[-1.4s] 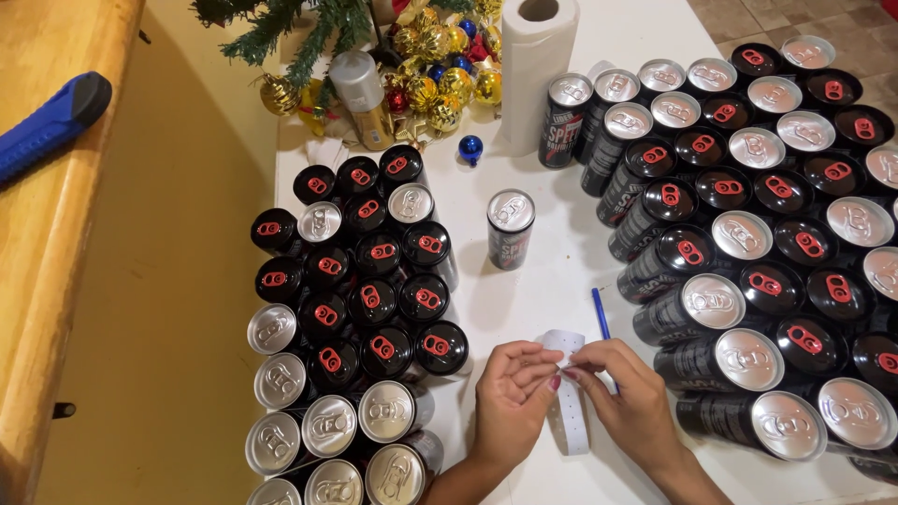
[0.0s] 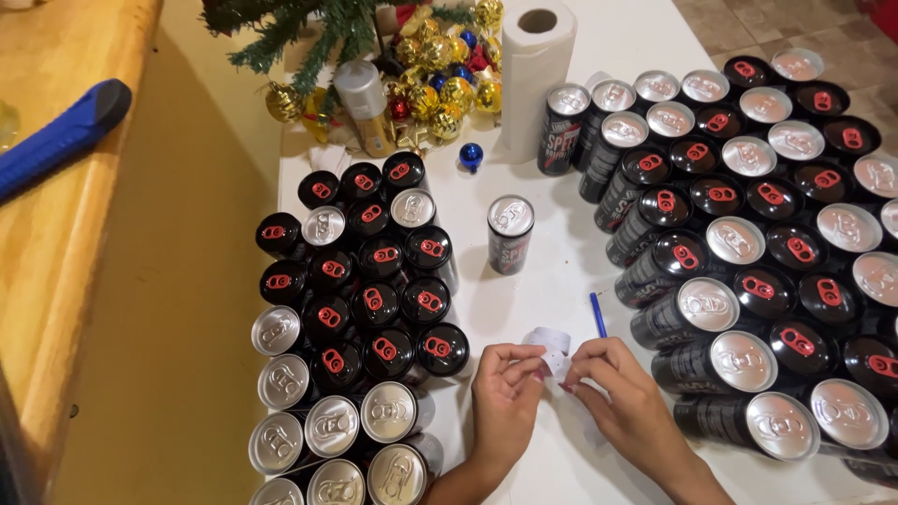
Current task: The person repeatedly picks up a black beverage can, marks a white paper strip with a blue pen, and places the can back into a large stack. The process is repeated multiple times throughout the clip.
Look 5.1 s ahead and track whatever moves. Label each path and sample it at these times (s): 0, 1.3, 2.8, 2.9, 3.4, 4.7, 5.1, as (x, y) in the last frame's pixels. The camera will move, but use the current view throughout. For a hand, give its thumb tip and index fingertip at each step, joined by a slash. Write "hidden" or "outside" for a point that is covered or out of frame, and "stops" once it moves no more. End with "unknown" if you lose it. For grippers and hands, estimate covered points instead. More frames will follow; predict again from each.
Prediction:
black can with silver top: (509, 233) (510, 232) (510, 231) (511, 232) (538, 203) (572, 154) (572, 154)
white paper label strip roll: (554, 362) (570, 382) (570, 382) (571, 382) (572, 379) (567, 373) (573, 406)
left hand: (538, 374)/(530, 357) (542, 374)/(542, 359) (543, 377)/(544, 360) (543, 378)/(545, 361) (544, 380)/(544, 362) (544, 382)/(550, 365) (540, 378)/(542, 355)
right hand: (571, 383)/(570, 382) (517, 256)/(529, 209) (509, 252)/(522, 215) (507, 254)/(524, 215) (519, 236)/(554, 203) (515, 222)/(518, 205) (435, 396)/(421, 300)

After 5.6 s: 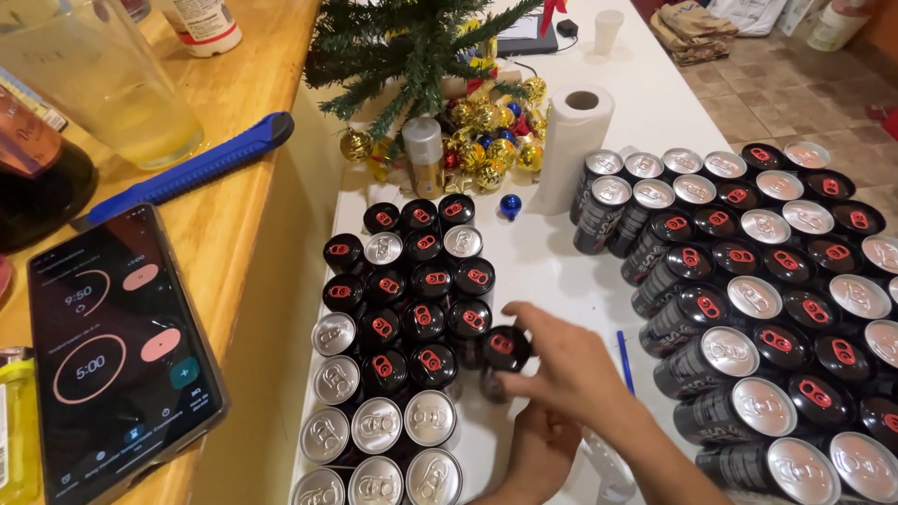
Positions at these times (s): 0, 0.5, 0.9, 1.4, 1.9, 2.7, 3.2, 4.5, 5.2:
black can with red tab: (504, 361) (540, 310) (555, 279) stops
white paper label strip roll: (606, 463) (598, 420) (602, 412) (595, 429) (598, 432) (605, 418) (594, 409) (584, 407) (585, 407)
blue pen: (626, 363) (626, 363) (618, 369) (609, 375) (667, 477) outside outside (654, 463) (652, 464)
left hand: (564, 424)/(566, 418) (574, 426)/(578, 407) (575, 415)/(580, 399) (586, 418)/(575, 405) (581, 419)/(579, 410) (582, 419)/(596, 409) (585, 405)/(595, 410) (587, 420)/(555, 362) (587, 419)/(556, 363)
right hand: (500, 382)/(507, 315) (543, 328)/(539, 280) (581, 320)/(599, 291) (618, 416)/(638, 426) (638, 448)/(637, 440) (617, 457)/(617, 457) (608, 463)/(619, 464) (599, 447)/(609, 449) (598, 446)/(605, 449)

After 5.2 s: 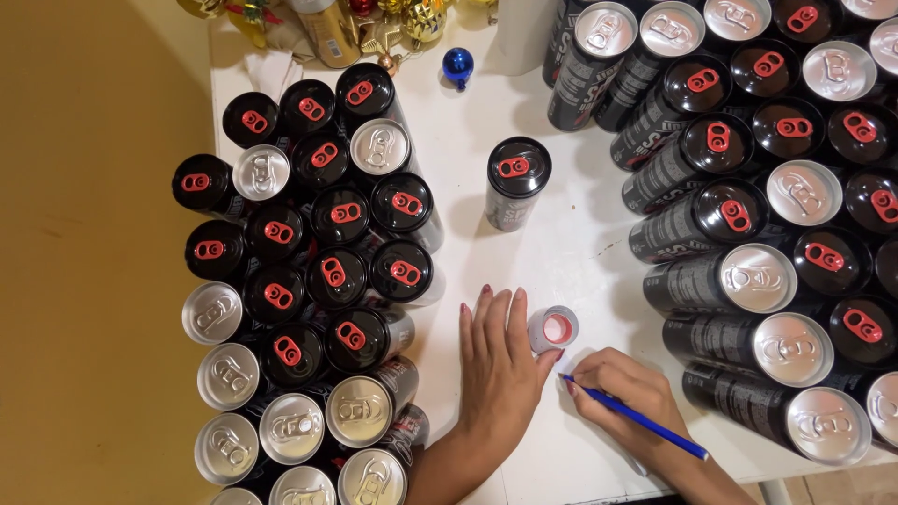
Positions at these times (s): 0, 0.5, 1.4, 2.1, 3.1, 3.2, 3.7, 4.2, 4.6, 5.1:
white paper label strip roll: (556, 341) (557, 341) (557, 342) (557, 344) (559, 349) (558, 350) (568, 359) (584, 373) stops
blue pen: (634, 415) (638, 418) (638, 416) (640, 416) (593, 331) (598, 347) (613, 391) stops
left hand: (559, 347)/(519, 296) (559, 348)/(520, 295) (560, 348)/(523, 296) (560, 350)/(523, 296) (563, 353)/(523, 298) (563, 353)/(523, 298) (541, 359)/(529, 326) (576, 381)/(568, 346) (581, 379)/(590, 357) (569, 374)/(573, 343)
right hand: (571, 388)/(579, 391) (571, 388)/(585, 395) (577, 381)/(586, 390) (578, 380)/(589, 390) (599, 374)/(608, 349) (580, 386)/(590, 356) (584, 378)/(589, 359) (594, 373)/(588, 346) (594, 374)/(589, 362) (595, 376)/(586, 368)

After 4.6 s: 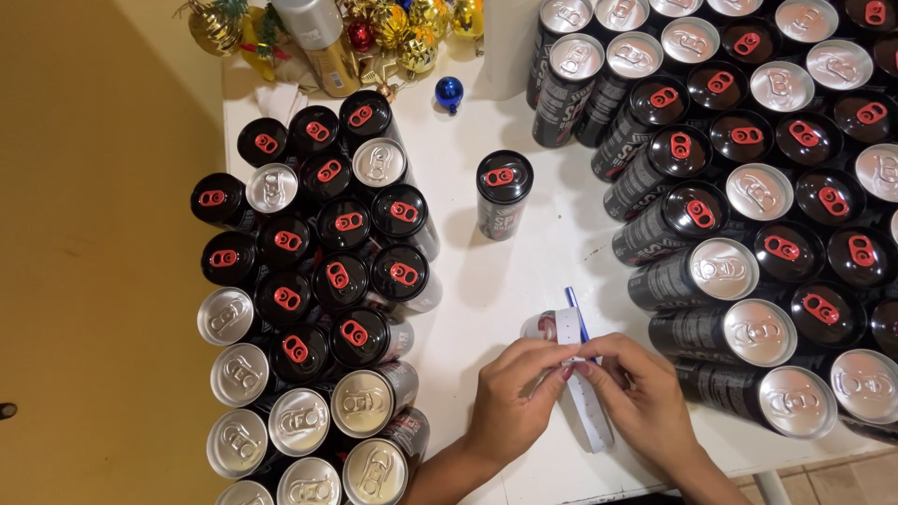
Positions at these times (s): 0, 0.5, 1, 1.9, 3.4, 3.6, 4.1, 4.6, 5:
left hand: (568, 369)/(575, 347) (558, 366)/(559, 336) (559, 364)/(561, 340) (554, 363)/(559, 333) stops
right hand: (581, 366)/(577, 355) (582, 368)/(572, 359) (551, 247)/(552, 244) (524, 211)/(529, 207) (529, 196)/(522, 179) (527, 200)/(521, 180) (504, 217)/(514, 187) (487, 225)/(506, 182) (480, 228)/(506, 186)

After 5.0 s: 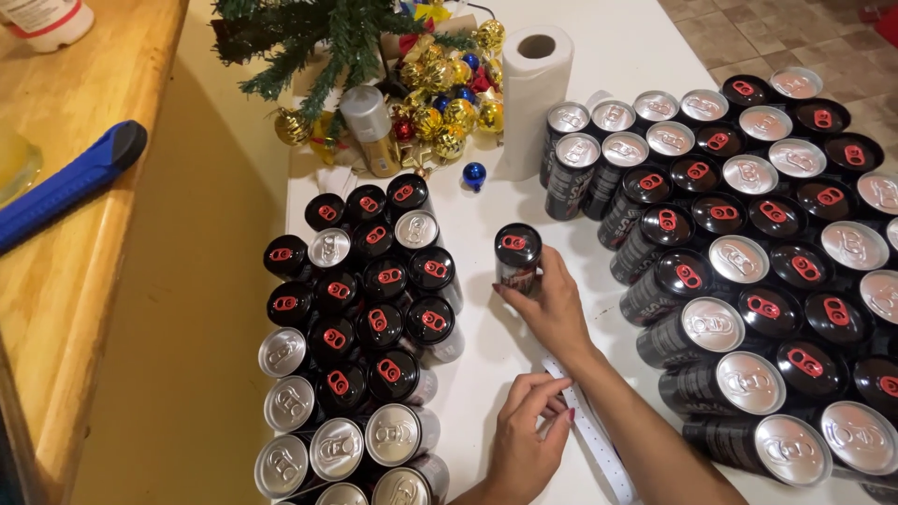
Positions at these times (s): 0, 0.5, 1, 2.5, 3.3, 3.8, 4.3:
black can with red tab: (518, 260) (570, 230) (590, 212) stops
white paper label strip roll: (585, 422) (585, 418) (585, 421) (577, 400) (548, 383) (547, 377) (571, 393)
blue pen: (610, 433) (610, 433) (610, 433) (589, 369) (598, 393) (574, 394) (583, 407)
left hand: (564, 410)/(570, 383) (566, 411)/(572, 384) (564, 412)/(572, 386) (571, 424)/(577, 420) (562, 404)/(558, 395) (563, 406)/(556, 387) (559, 407)/(558, 368)
right hand: (500, 288)/(523, 253) (547, 269)/(590, 244) (539, 270)/(549, 245) (591, 398)/(608, 392) (580, 419)/(593, 391) (571, 407)/(579, 402) (586, 424)/(592, 413)

